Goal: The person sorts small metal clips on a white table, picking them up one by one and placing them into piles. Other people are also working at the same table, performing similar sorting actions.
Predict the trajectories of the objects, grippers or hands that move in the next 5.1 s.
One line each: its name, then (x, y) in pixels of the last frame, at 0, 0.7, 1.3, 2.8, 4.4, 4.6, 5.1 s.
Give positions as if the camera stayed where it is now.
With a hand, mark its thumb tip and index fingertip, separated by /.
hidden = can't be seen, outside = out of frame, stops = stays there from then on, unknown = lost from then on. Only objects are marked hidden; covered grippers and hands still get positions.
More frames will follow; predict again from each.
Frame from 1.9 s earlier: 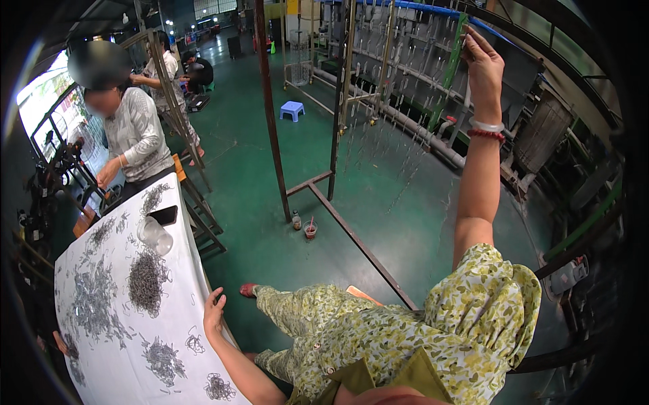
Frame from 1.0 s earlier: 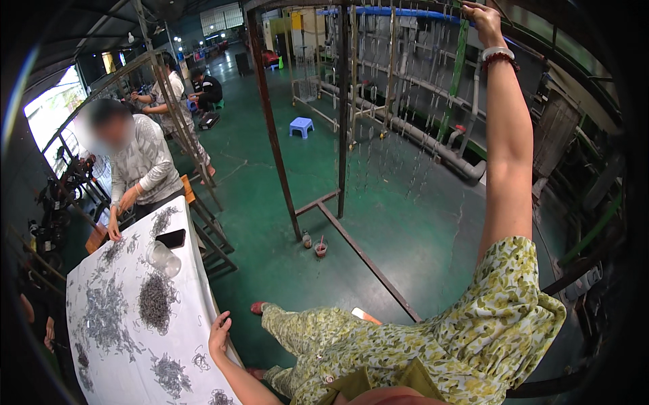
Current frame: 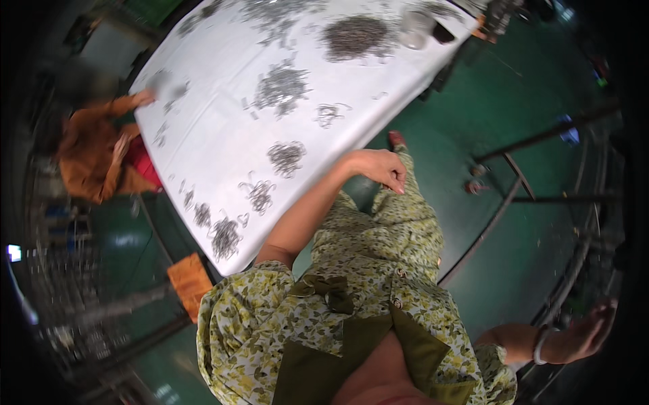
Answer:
tangled bunch of dark wire hooks: (357, 37) (357, 37) (357, 37) (357, 37) (357, 37) (358, 40) (338, 3)
chain of linked metal clips and hooks: hidden hidden hidden (314, 100) (404, 98) (418, 107) (427, 109)
left hand: (397, 183)/(392, 180) (367, 98)/(366, 94) (291, 132)/(293, 132) (289, 127)/(288, 125) (344, 58)/(326, 42) (373, 55)/(363, 23) (342, 13)/outside

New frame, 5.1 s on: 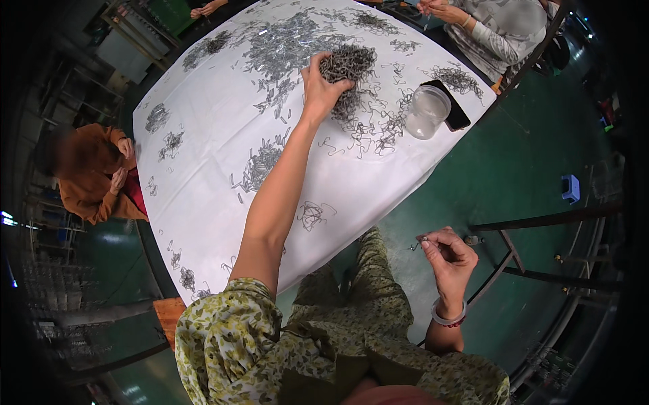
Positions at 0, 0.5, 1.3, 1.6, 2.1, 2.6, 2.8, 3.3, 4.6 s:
tangled bunch of dark wire hooks: (347, 75) (258, 54) (187, 194) (184, 203) stops
chain of linked metal clips and hooks: (418, 243) (402, 253) (393, 251) (386, 254) (388, 250) (370, 256) (374, 255) (354, 257) (311, 262)
left hand: (351, 87)/(329, 55) (261, 47)/(229, 29) (199, 196)/(178, 182) (204, 172)/(198, 170) (226, 166)/(227, 166) (362, 265)/(360, 254) (364, 267)/(361, 260) (346, 267)/(344, 260) (306, 267)/(305, 260)
right hand: (422, 244)/(426, 238) (411, 252)/(415, 246) (404, 246)/(404, 241) (398, 248)/(399, 244) (397, 249)/(401, 237) (375, 255)/(379, 240) (376, 258)/(380, 245) (359, 257)/(361, 244) (295, 192)/(292, 188)

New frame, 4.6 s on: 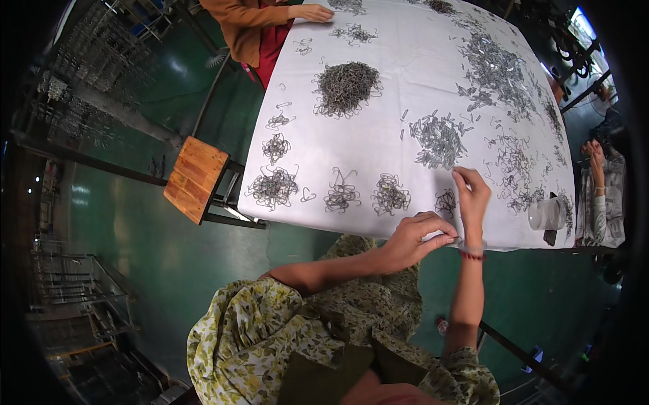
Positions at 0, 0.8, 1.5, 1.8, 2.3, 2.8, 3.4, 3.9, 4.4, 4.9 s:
chain of linked metal clips and hooks: (455, 240) (467, 251) (479, 269) (469, 267) (466, 266) (475, 265) (462, 274) (475, 264) (460, 261) (446, 254)
left hand: (448, 241)/(451, 235) (458, 254)/(462, 248) (369, 73)/(364, 65) (326, 90)/(321, 87) (330, 125)/(330, 121) (353, 88)/(351, 82) (320, 82)/(321, 79) (465, 272)/(466, 265) (454, 263)/(458, 257) (438, 255)/(441, 252)
right hand: (457, 177)/(457, 172) (477, 253)/(481, 248) (494, 275)/(497, 272) (491, 271)/(493, 268) (481, 270)/(486, 267) (482, 266)/(485, 264) (475, 275)/(478, 272) (471, 265)/(476, 258) (455, 266)/(464, 258) (456, 175)/(452, 169)

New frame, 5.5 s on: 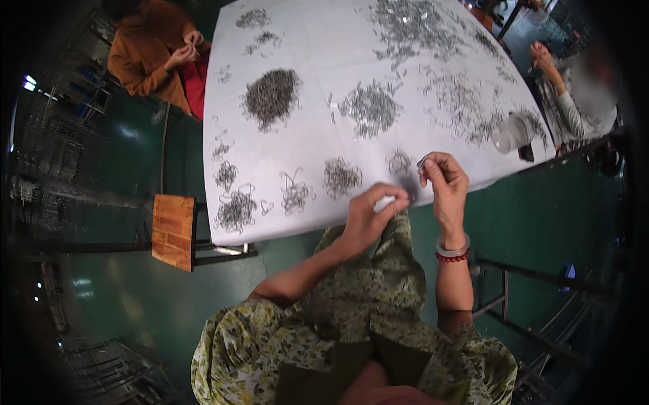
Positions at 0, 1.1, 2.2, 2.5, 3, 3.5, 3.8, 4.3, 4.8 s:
chain of linked metal clips and hooks: (408, 200) (426, 214) (423, 222) (427, 229) (437, 210) (435, 211) (424, 217) (395, 213) (417, 207)
left hand: (403, 204)/(401, 196) (269, 132)/(268, 129) (311, 121)/(306, 121) (320, 137)/(316, 136) (429, 212)/(431, 207) (423, 209)/(423, 205) (410, 217)/(413, 212) (392, 213)/(394, 209) (407, 210)/(408, 205)
right hand: (428, 160)/(424, 160) (439, 206)/(442, 198) (435, 216)/(435, 211) (442, 220)/(444, 211) (440, 215)/(443, 206) (444, 207)/(444, 198) (382, 134)/(377, 130) (389, 144)/(389, 138) (426, 215)/(427, 206)

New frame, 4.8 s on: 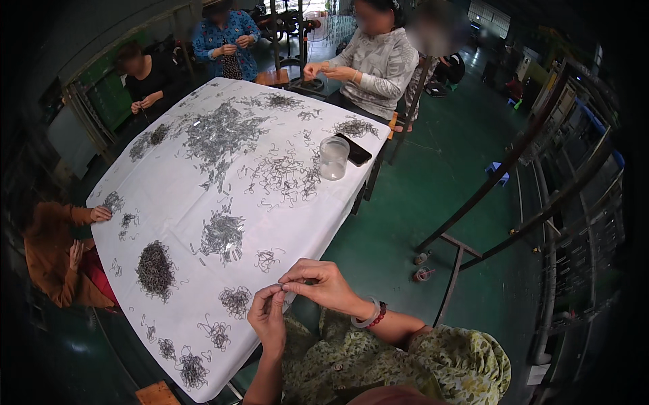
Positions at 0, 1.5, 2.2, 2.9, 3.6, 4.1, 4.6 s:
chain of linked metal clips and hooks: (281, 286) (305, 282) (290, 283) (285, 287) (278, 299) (281, 287) (285, 279)
left hand: (280, 292)/(278, 288) (214, 277)/(213, 274) (287, 290)/(284, 286) (285, 293)/(279, 285) (276, 300)/(273, 294) (280, 290)/(276, 284) (289, 287)/(285, 281)
right hand: (288, 287)/(283, 280) (307, 280)/(303, 273) (295, 284)/(292, 275) (284, 264)/(279, 258) (240, 252)/(238, 254) (278, 266)/(272, 262) (290, 277)/(286, 273)

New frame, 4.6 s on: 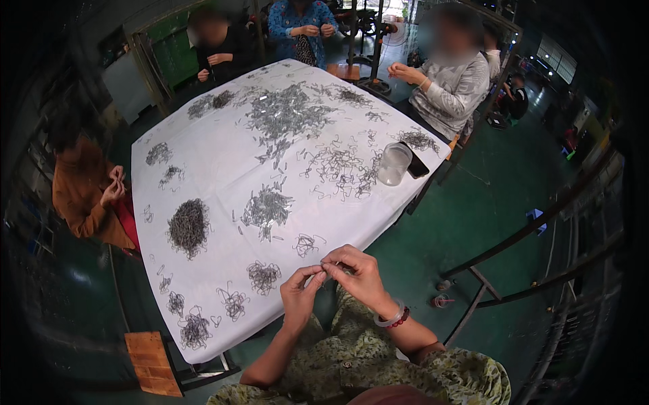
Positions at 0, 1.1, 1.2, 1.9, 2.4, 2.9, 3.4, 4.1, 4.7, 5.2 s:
chain of linked metal clips and hooks: (323, 266) (326, 281) (327, 282) (331, 273) (329, 271) (322, 278) (326, 265) (325, 281) (321, 273) (319, 271)
left hand: (324, 275)/(321, 268) (199, 240)/(199, 239) (196, 241)/(195, 240) (325, 276)/(327, 272) (322, 274)/(322, 271) (318, 282)/(318, 276) (323, 272)/(323, 266) (210, 246)/(210, 245) (311, 276)/(310, 270) (316, 274)/(312, 271)
right hand: (330, 265)/(327, 261) (338, 271)/(337, 268) (338, 271)/(337, 269) (336, 275)/(333, 269) (332, 250)/(328, 245) (286, 235)/(284, 232) (327, 265)/(326, 258) (335, 271)/(335, 266) (328, 273)/(325, 265) (326, 279)/(325, 270)

